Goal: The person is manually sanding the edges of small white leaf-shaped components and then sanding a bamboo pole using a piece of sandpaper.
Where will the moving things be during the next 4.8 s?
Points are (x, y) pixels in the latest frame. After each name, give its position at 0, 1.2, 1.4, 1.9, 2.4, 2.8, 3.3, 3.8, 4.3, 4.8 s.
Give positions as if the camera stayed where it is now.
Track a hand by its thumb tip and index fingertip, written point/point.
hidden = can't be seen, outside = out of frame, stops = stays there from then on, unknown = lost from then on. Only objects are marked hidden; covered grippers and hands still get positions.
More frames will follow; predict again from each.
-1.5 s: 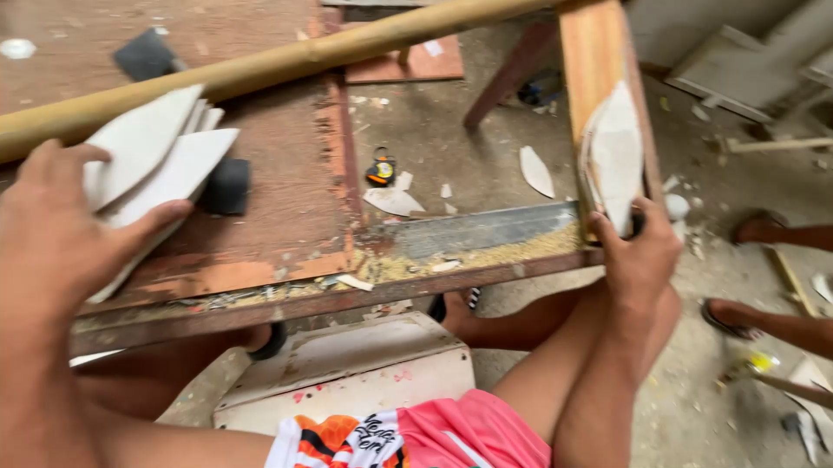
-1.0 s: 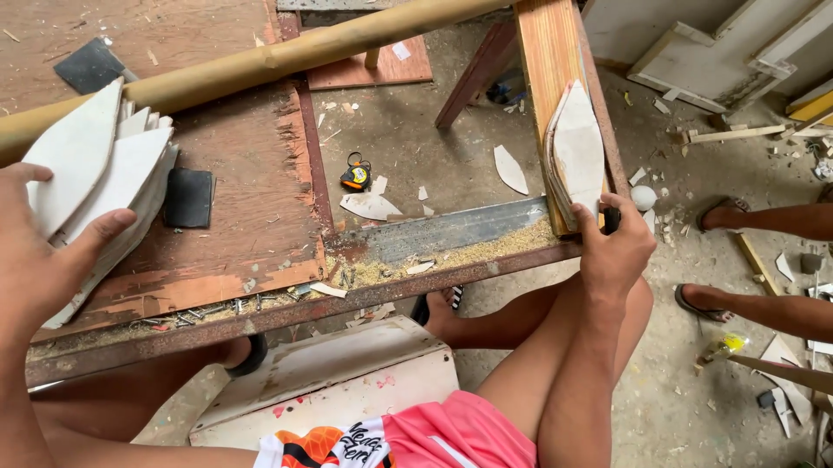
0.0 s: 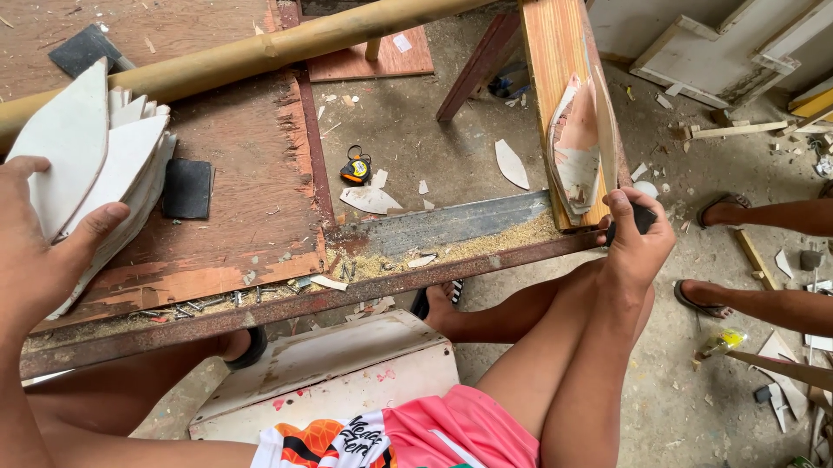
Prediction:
black sandpaper piece: (635, 221) (456, 252) (408, 292) (399, 291) (571, 205) (608, 205) (554, 221) (407, 298) (404, 297) (399, 297)
white leaf-shaped wooden piece: (604, 130) (347, 200) (313, 210) (304, 212) (50, 157) (73, 165) (74, 188) stops
white leaf-shaped piece with peeled pink patch: (574, 146) (574, 146) (574, 146) (574, 146) (574, 146) (580, 139) (560, 108) (337, 195) (335, 189) (367, 187)
left hand: (115, 206)/(43, 165) (333, 237)/(288, 172) (339, 245)/(293, 176) (332, 263)/(292, 176) (137, 206)/outside (123, 207)/(15, 125) (58, 164)/(75, 173) (362, 269)/(337, 194) (357, 261)/(339, 196) (363, 274)/(359, 213)
right hand: (617, 191)/(622, 194) (431, 247)/(426, 242) (376, 299)/(376, 283) (368, 301)/(368, 285) (546, 180)/(562, 179) (573, 190)/(599, 187) (575, 192)/(576, 193) (390, 266)/(392, 284) (387, 266)/(393, 286) (384, 280)/(377, 286)

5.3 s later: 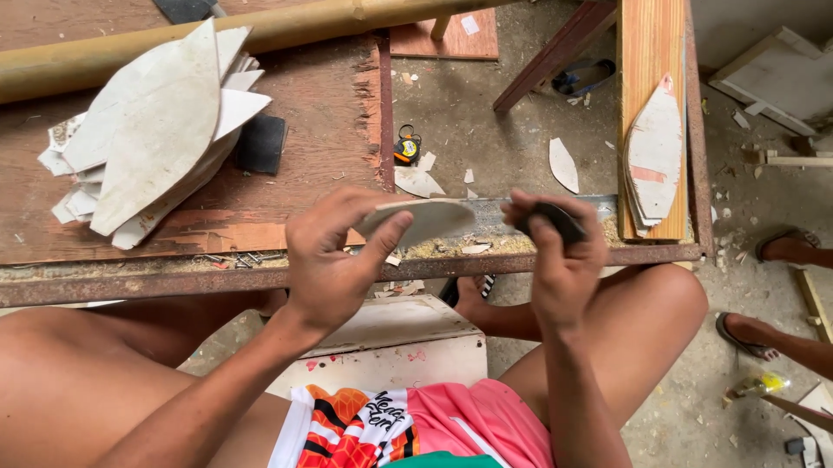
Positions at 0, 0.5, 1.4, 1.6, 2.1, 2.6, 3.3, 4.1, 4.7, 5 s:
black sandpaper piece: (552, 222) (462, 244) (499, 197) (506, 187) (530, 192) (526, 188) (486, 184) (470, 181) (467, 213) (431, 249)
white leaf-shaped piece with peeled pink patch: (416, 221) (448, 221) (474, 222) (480, 202) (475, 210) (477, 214) (478, 200) (474, 205) (442, 240) (461, 227)
left hand: (408, 218)/(411, 205) (431, 239)/(437, 230) (412, 258)/(443, 229) (440, 245)/(438, 220) (429, 248)/(437, 234) (421, 248)/(446, 230) (446, 237)/(471, 209) (440, 230)/(444, 221) (385, 271)/(408, 243) (386, 270)/(413, 251)
right hand: (536, 214)/(537, 203) (457, 238)/(454, 186) (496, 218)/(468, 191) (516, 185)/(491, 159) (565, 184)/(528, 169) (530, 199)/(535, 186) (512, 213)/(499, 178) (491, 200)/(472, 168) (490, 238)/(476, 206) (458, 267)/(431, 245)

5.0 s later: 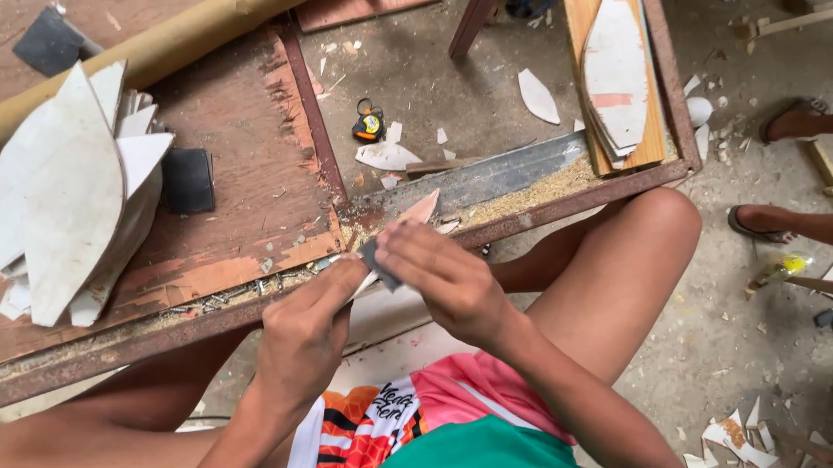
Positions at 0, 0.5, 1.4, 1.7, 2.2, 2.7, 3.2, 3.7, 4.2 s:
black sandpaper piece: (380, 261) (394, 241) (423, 170) (415, 169) (368, 206) (412, 195) (405, 214) (407, 186) (390, 199)
white leaf-shaped piece with peeled pink patch: (394, 241) (380, 255) (360, 236) (363, 240) (360, 247) (367, 227) (385, 239) (382, 244) (361, 257)
left hand: (345, 289)/(365, 265) (342, 295)/(362, 264) (344, 269)/(349, 259) (356, 267)/(354, 251) (357, 271)/(358, 266) (330, 250)/(336, 237) (352, 267)/(362, 268) (344, 286)/(357, 307) (335, 287)/(344, 305)
right hand: (413, 273)/(379, 256) (427, 243)/(392, 229) (466, 204)/(433, 164) (452, 200)/(421, 161) (411, 241)/(370, 204) (448, 224)/(419, 193) (434, 237)/(405, 219) (442, 196)/(407, 177) (423, 210)/(396, 193)

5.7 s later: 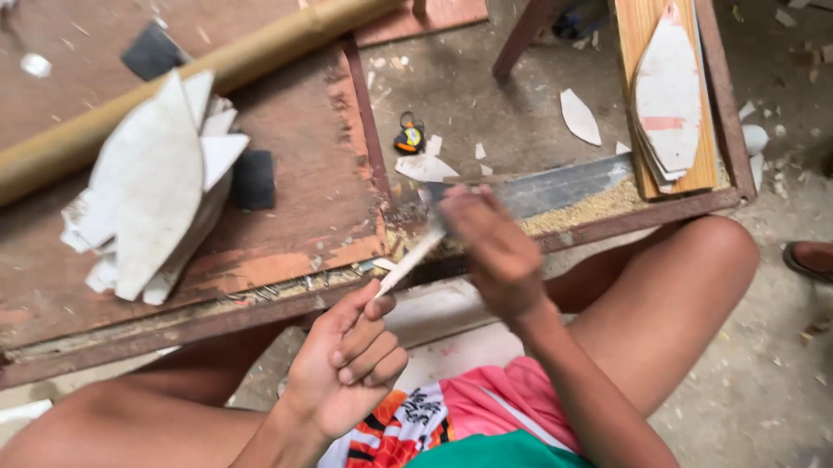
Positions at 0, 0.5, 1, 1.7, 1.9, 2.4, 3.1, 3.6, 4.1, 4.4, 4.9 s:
black sandpaper piece: (440, 208) (708, 136) (710, 161) (473, 327) (482, 309) (457, 217) (451, 206) (454, 192) (443, 195) stops
white leaf-shaped piece with peeled pink patch: (411, 260) (274, 208) (122, 149) stops
white leaf-shaped piece with pink stripe: (666, 94) (666, 94) (695, 92) (460, 254) (451, 269) (416, 260) (427, 261) (444, 247) (435, 244) (431, 241) (438, 248)
right hand: (482, 225)/(455, 205) (674, 119)/(700, 144) (670, 138)/(667, 150) (461, 320)/(440, 315) (475, 309)/(461, 301) (471, 229)/(458, 198) (474, 228)/(446, 199) (475, 227)/(453, 203) (470, 223)/(444, 197) (466, 215)/(440, 189) (477, 226)/(445, 201)

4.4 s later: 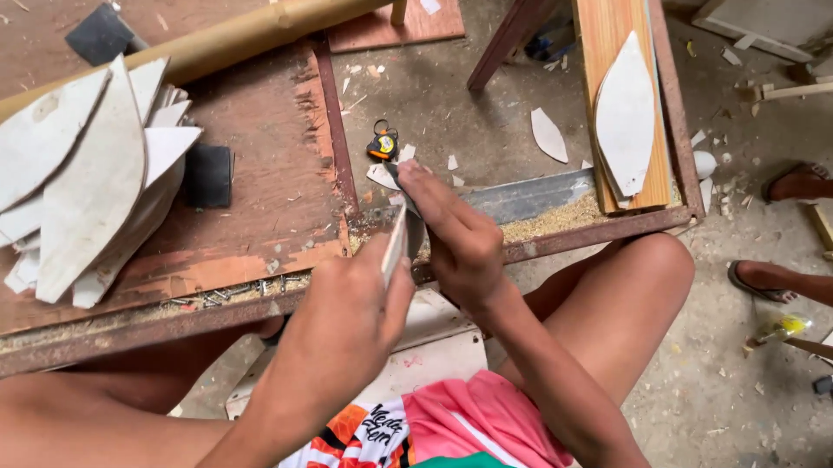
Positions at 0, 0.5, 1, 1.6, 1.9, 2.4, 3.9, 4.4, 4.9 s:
black sandpaper piece: (404, 192) (409, 195) (413, 224) (403, 220) (381, 257) (426, 210) (427, 258) (697, 173) (663, 176)
white leaf-shaped piece with pink stripe: (394, 247) (402, 256) (379, 273) (372, 260) (397, 237) (392, 264) (391, 316) (126, 116) (86, 121)
white leaf-shaped wooden piece: (625, 114) (625, 114) (625, 114) (625, 114) (625, 114) (625, 114) (625, 114) (625, 114) (652, 101)
left hand: (404, 276)/(400, 271) (403, 283)/(404, 274) (367, 306)/(373, 292) (367, 291)/(368, 263) (366, 280)/(367, 259) (371, 291)/(371, 269) (381, 301)/(388, 322) (90, 188)/(99, 173) (124, 176)/(102, 160)
right hand: (431, 221)/(404, 193) (442, 233)/(409, 206) (440, 241)/(405, 210) (428, 248)/(398, 212) (442, 253)/(395, 221) (460, 231)/(427, 188) (454, 299)/(413, 256) (713, 166)/(704, 142) (632, 146)/(658, 154)

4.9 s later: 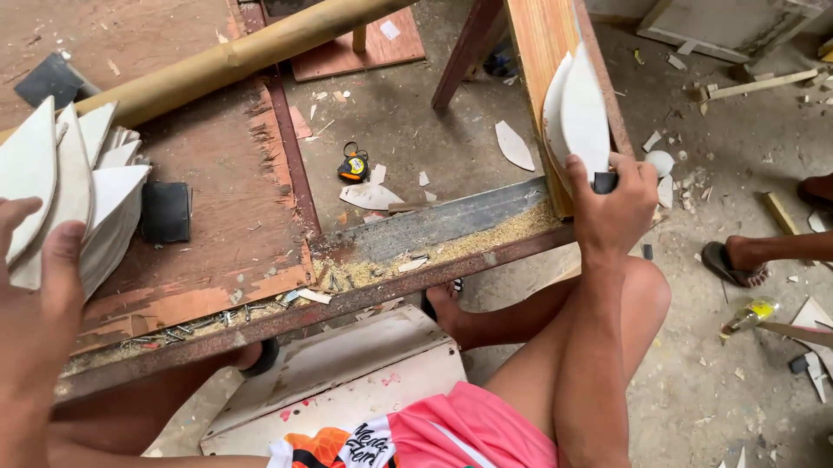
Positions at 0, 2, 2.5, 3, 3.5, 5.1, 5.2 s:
black sandpaper piece: (604, 182) (602, 183) (614, 188) (589, 203) (417, 318) (556, 213) (533, 222)
white leaf-shaped piece with pink stripe: (26, 175) hidden hidden hidden outside hidden hidden
white leaf-shaped wooden piece: (586, 114) hidden (35, 199) stops
white leaf-shaped piece with wide bare patch: (554, 110) (571, 123) (588, 117) (552, 117) (338, 255) hidden (14, 183)
white leaf-shaped piece with chipped paint: hidden hidden (556, 135) (556, 135) (556, 135) (555, 115) (536, 116)
right hand: (572, 157)/(599, 162) (559, 174)/(590, 173) (585, 169)/(588, 168) (567, 179)/(561, 191) (398, 300)/(390, 313) (556, 177)/(549, 190) (531, 187)/(526, 195)

